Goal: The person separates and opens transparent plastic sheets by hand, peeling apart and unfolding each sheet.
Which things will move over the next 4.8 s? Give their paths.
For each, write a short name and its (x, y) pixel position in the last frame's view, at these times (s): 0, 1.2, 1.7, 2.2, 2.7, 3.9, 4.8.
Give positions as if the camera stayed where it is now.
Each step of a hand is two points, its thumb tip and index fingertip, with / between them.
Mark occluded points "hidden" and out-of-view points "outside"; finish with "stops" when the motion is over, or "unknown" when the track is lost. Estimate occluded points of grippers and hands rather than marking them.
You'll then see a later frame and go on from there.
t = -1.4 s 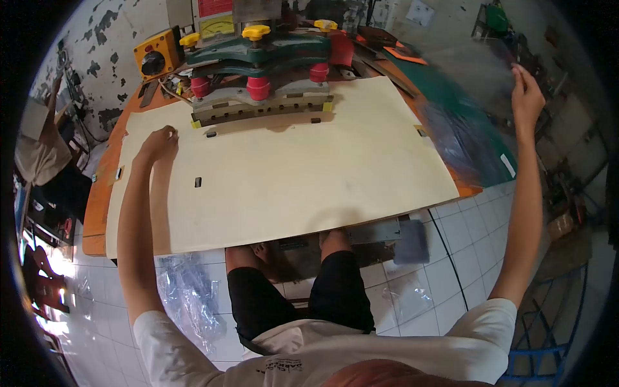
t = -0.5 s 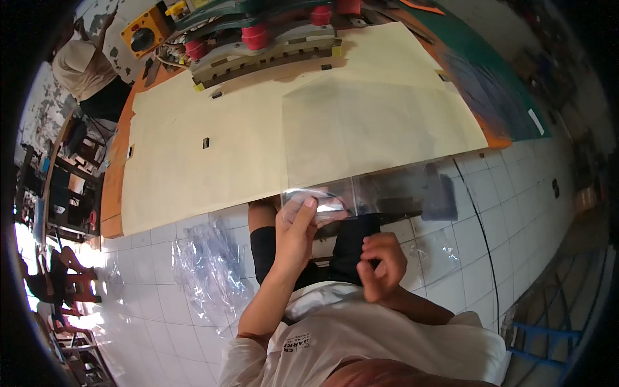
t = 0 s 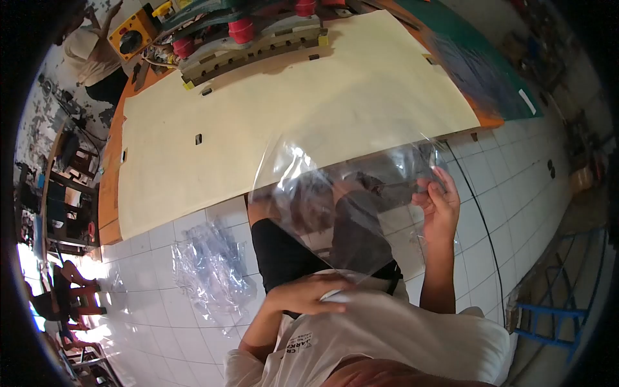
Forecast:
transparent plastic sheet: (348, 184) (313, 163) (299, 163) (275, 155) (278, 166) (369, 193) (485, 115)
left hand: (346, 299)/(353, 280) (294, 120)/(281, 119) (274, 114)/(267, 118) (259, 128)/(242, 125) (241, 116)/(238, 118) (332, 297)/(334, 294) (426, 304)/(442, 290)
right hand: (436, 183)/(435, 168) (338, 106)/(330, 84) (313, 116)/(312, 96) (316, 123)/(320, 119) (341, 120)/(338, 118) (409, 87)/(401, 73) unknown

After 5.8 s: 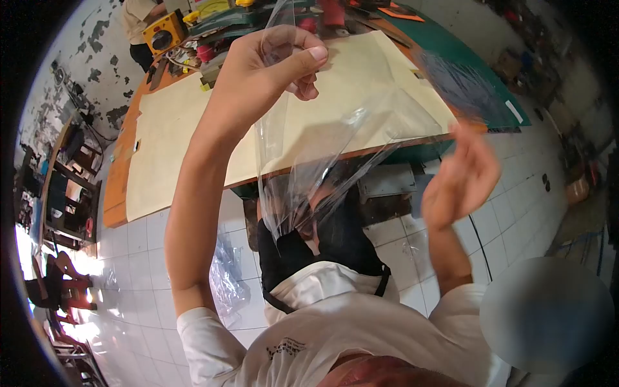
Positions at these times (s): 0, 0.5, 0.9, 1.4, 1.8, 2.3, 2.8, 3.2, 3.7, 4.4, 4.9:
transparent plastic sheet: (334, 131) (327, 139) (315, 155) (326, 166) (308, 152) (287, 146) (277, 147) (263, 147) (273, 155) (292, 133) (313, 136)
left hand: (327, 52)/(322, 54) (290, 48)/(290, 53) (267, 66)/(272, 67) (212, 92)/(216, 108) (200, 100)/(201, 109) (209, 98)/(203, 100) (208, 94)/(202, 98) (197, 83)/(191, 85) (196, 83)/(190, 85) (205, 76)/(199, 78) (204, 77)/(198, 84)
right hand: (445, 156)/(472, 130) (375, 169)/(370, 160) (380, 159)/(374, 154) (462, 129)/(460, 140) (443, 102)/(446, 112) (405, 110)/(408, 93) (325, 216)/(316, 206) (311, 208)/(325, 190) (308, 193)/(318, 179) (488, 108)/(476, 75) (477, 20)/(476, 20)

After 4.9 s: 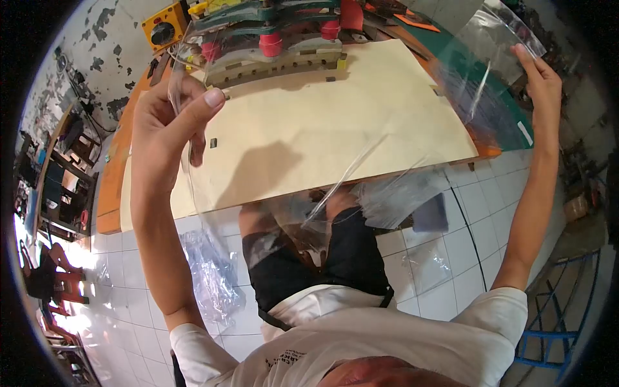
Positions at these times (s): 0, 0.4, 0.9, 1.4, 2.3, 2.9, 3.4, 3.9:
transparent plastic sheet: (339, 169) (340, 178) (331, 206) (311, 212) (322, 182) (300, 210) (271, 209) (261, 205)
left hand: (208, 87)/(201, 95) (282, 89)/(299, 107) (288, 103)/(322, 107) (288, 135)/(315, 135) (183, 111)/(197, 109) (142, 78)/(154, 74) (156, 72)/(167, 74) (165, 67)/(176, 66)
right hand: (518, 50)/(514, 48) (497, 79)/(498, 58) (354, 183)/(346, 153) (350, 189)/(341, 127) (378, 147)/(379, 135) (421, 217)/(391, 202) (378, 225)/(362, 209) (386, 222)/(372, 214)

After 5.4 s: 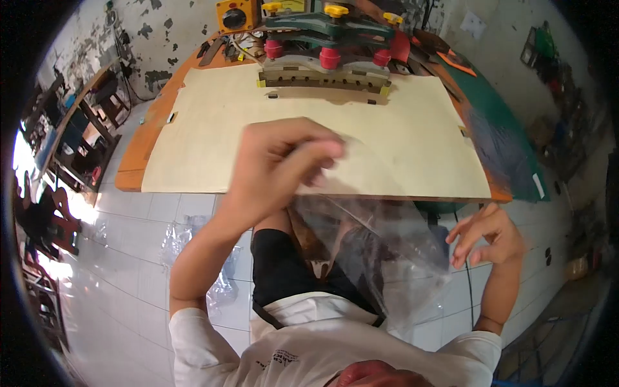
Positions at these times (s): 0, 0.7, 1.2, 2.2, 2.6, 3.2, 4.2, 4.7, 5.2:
transparent plastic sheet: (382, 237) (435, 280) (513, 263) (415, 198) (422, 181) (455, 188) (421, 180) (383, 202) (363, 199)
left hand: (333, 145)/(334, 149) (512, 284)/(510, 270) (494, 290)/(525, 226) (396, 153)/(391, 138) (389, 160)/(393, 111) (352, 167)/(368, 134) (335, 186)/(335, 160) (283, 208)/(286, 198) (256, 196)/(255, 192)
right hand: (468, 266)/(460, 253) (517, 261)/(521, 269) (610, 203)/(603, 203) (442, 92)/(437, 90) (463, 87)/(452, 95) (524, 59)/(516, 76) (477, 34)/(476, 48) (440, 104)/(429, 101) (428, 129)/(414, 126)

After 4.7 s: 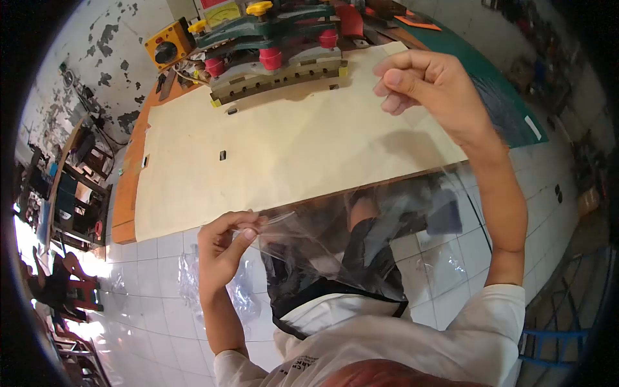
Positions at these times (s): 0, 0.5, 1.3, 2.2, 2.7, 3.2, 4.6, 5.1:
transparent plastic sheet: (353, 203) (333, 203) (341, 198) (324, 218) (321, 216) (314, 217) (381, 202) (390, 206)
left hand: (256, 232)/(258, 220) (229, 226)/(228, 221) (238, 222)/(236, 219) (312, 148)/(315, 155) (309, 146)/(312, 154) (306, 147)/(308, 153) (302, 221)/(283, 187) (308, 215)/(305, 200)
right hand: (389, 75)/(377, 73) (385, 107)/(370, 107) (389, 109)/(374, 108) (331, 124)/(321, 131) (331, 120)/(321, 131) (324, 121)/(315, 133) (510, 22)/(491, 15) (533, 10)/outside

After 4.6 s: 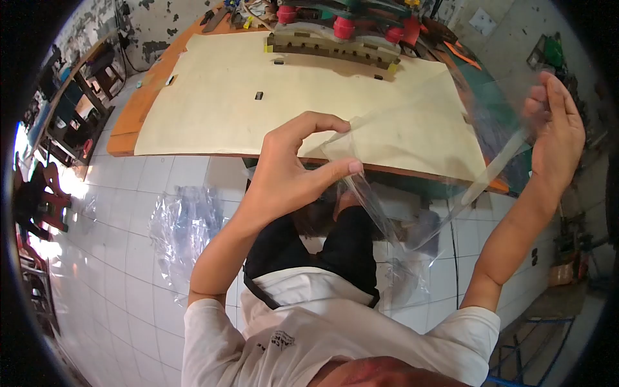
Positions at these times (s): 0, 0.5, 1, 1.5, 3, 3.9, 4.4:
transparent plastic sheet: (426, 169) (435, 173) (402, 186) (349, 197) (352, 174) (361, 166) (355, 166)
left hand: (350, 165)/(343, 130) (357, 162)/(359, 147) (337, 144)/(345, 143) (290, 128)/(299, 120) (295, 134)/(295, 129) (271, 128)/(271, 124) (273, 129)/(273, 125)
right hand: (552, 83)/(540, 73) (570, 82)/(561, 69) (543, 95)/(533, 87) (496, 123)/(485, 120) (459, 141)/(449, 140) (450, 144)/(440, 145) (451, 143)/(439, 145)

